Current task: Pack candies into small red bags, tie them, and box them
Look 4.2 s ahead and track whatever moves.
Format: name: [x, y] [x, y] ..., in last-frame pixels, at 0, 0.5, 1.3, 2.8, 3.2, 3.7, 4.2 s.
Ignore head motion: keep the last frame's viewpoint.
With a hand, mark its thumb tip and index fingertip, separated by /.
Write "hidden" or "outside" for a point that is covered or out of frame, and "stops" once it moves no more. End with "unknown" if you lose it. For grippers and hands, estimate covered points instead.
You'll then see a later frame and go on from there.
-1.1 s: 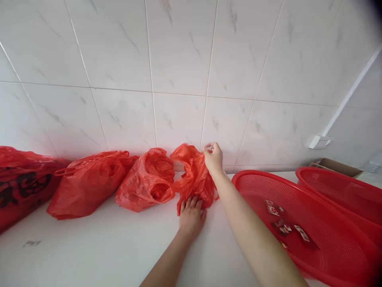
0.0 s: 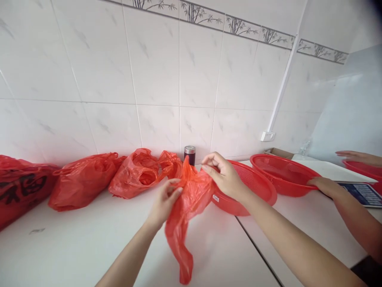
small red plastic bag: [188, 203] [180, 236] [201, 247] [177, 222] [179, 230] [177, 235] [183, 233]
left hand: [180, 186]/[178, 182] [160, 209]/[156, 204] [174, 232]/[172, 239] [169, 225]/[169, 228] [138, 237]/[153, 221] [168, 227]/[172, 222] [152, 221]/[157, 219]
right hand: [207, 164]/[206, 164] [217, 192]/[217, 191] [188, 238]/[181, 241] [201, 246]/[188, 242] [205, 239]/[197, 221] [196, 234]/[193, 227] [196, 233]/[192, 234]

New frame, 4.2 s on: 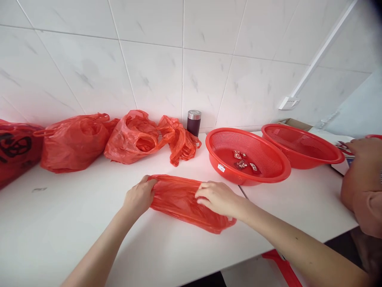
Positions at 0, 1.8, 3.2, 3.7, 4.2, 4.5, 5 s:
small red plastic bag: [185, 203] [200, 198] [200, 211] [200, 210] [199, 209] [199, 208] hidden
handful of red wrapped candies: [244, 162] [230, 147] [189, 210] stops
handful of small wrapped candies: hidden [236, 155] [236, 155] [224, 148] [222, 148] [219, 149] [213, 150]
left hand: [152, 188]/[157, 186] [174, 193]/[174, 176] [164, 203]/[168, 187] unknown
right hand: [199, 201]/[194, 201] [227, 156]/[223, 150] [234, 168]/[231, 154] [218, 157]/[221, 163] [220, 163]/[221, 158] [216, 160]/[216, 156] [210, 161]/[209, 155]

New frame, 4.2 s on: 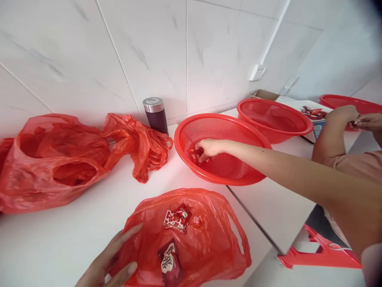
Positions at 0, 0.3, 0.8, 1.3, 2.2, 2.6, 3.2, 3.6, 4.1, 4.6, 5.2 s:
small red plastic bag: [184, 238] [183, 237] hidden hidden [178, 262] [180, 266] outside outside hidden hidden hidden
handful of small wrapped candies: [196, 154] [193, 154] [186, 154] [187, 151] [166, 250] [190, 272] hidden hidden hidden hidden hidden
right hand: [199, 164]/[199, 157] [194, 161]/[192, 156] [186, 164]/[184, 155] [189, 159]/[188, 154] [165, 255]/[164, 242] [211, 265]/[201, 239] unknown

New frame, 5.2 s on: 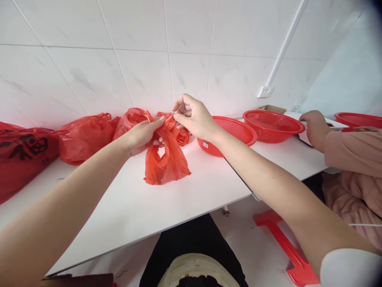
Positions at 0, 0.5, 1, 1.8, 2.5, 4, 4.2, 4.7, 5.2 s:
small red plastic bag: [167, 158] [171, 163] [168, 162] [174, 162] [173, 152] [171, 150] [174, 150] [175, 160] [167, 153]
left hand: [170, 118]/[166, 133] [169, 143]/[174, 140] [166, 137]/[173, 126] [163, 145]/[163, 151] [157, 149]/[158, 150] [166, 154]/[166, 153] [174, 156]/[173, 149] [175, 153]/[175, 160] [153, 147]/[160, 153]
right hand: [174, 119]/[172, 115] [172, 125]/[162, 129] [171, 141]/[169, 144] [180, 160]/[185, 154] [189, 149]/[188, 145] [182, 151]/[184, 148] [180, 149]/[184, 148] [180, 156]/[182, 158] [182, 146]/[187, 154]

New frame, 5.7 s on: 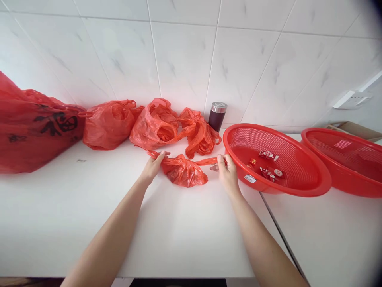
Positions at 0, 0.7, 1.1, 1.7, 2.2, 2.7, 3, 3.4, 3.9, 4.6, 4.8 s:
small red plastic bag: [184, 171] [184, 184] [84, 179] outside hidden hidden hidden hidden hidden hidden hidden
small red plastic bag: hidden hidden [200, 136] [200, 136] [200, 136] [197, 127] [206, 125] [219, 155] [202, 185] [212, 185] [209, 197]
left hand: [163, 150]/[167, 153] [175, 179]/[172, 178] [84, 169]/[75, 166] [123, 197]/[127, 191] [192, 160]/[194, 154] [192, 158]/[196, 152] [189, 151]/[187, 142] [199, 155]/[201, 153] [188, 159]/[185, 164] [187, 177]/[182, 159] [196, 182]/[199, 182]
right hand: [216, 157]/[217, 163] [208, 167]/[207, 157] [200, 171]/[199, 166] [201, 172]/[200, 169] [204, 165]/[202, 161] [203, 127]/[202, 121] [210, 129]/[214, 124] [245, 165]/[248, 163] [233, 193]/[234, 186] [244, 178]/[244, 178] [213, 194]/[212, 191]

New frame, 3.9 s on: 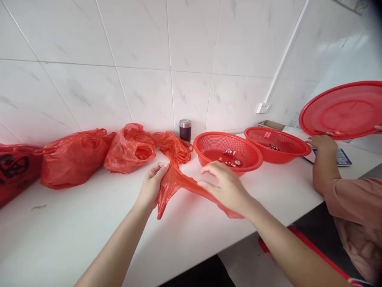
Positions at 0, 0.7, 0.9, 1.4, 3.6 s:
small red plastic bag: [185, 185] [192, 183] [193, 195] [188, 177] [184, 215]
left hand: [170, 164]/[168, 170] [171, 177]/[165, 166] [180, 184]/[182, 184] unknown
right hand: [205, 178]/[204, 174] [208, 166]/[208, 167] [192, 183]/[191, 182] [226, 178]/[214, 161] unknown

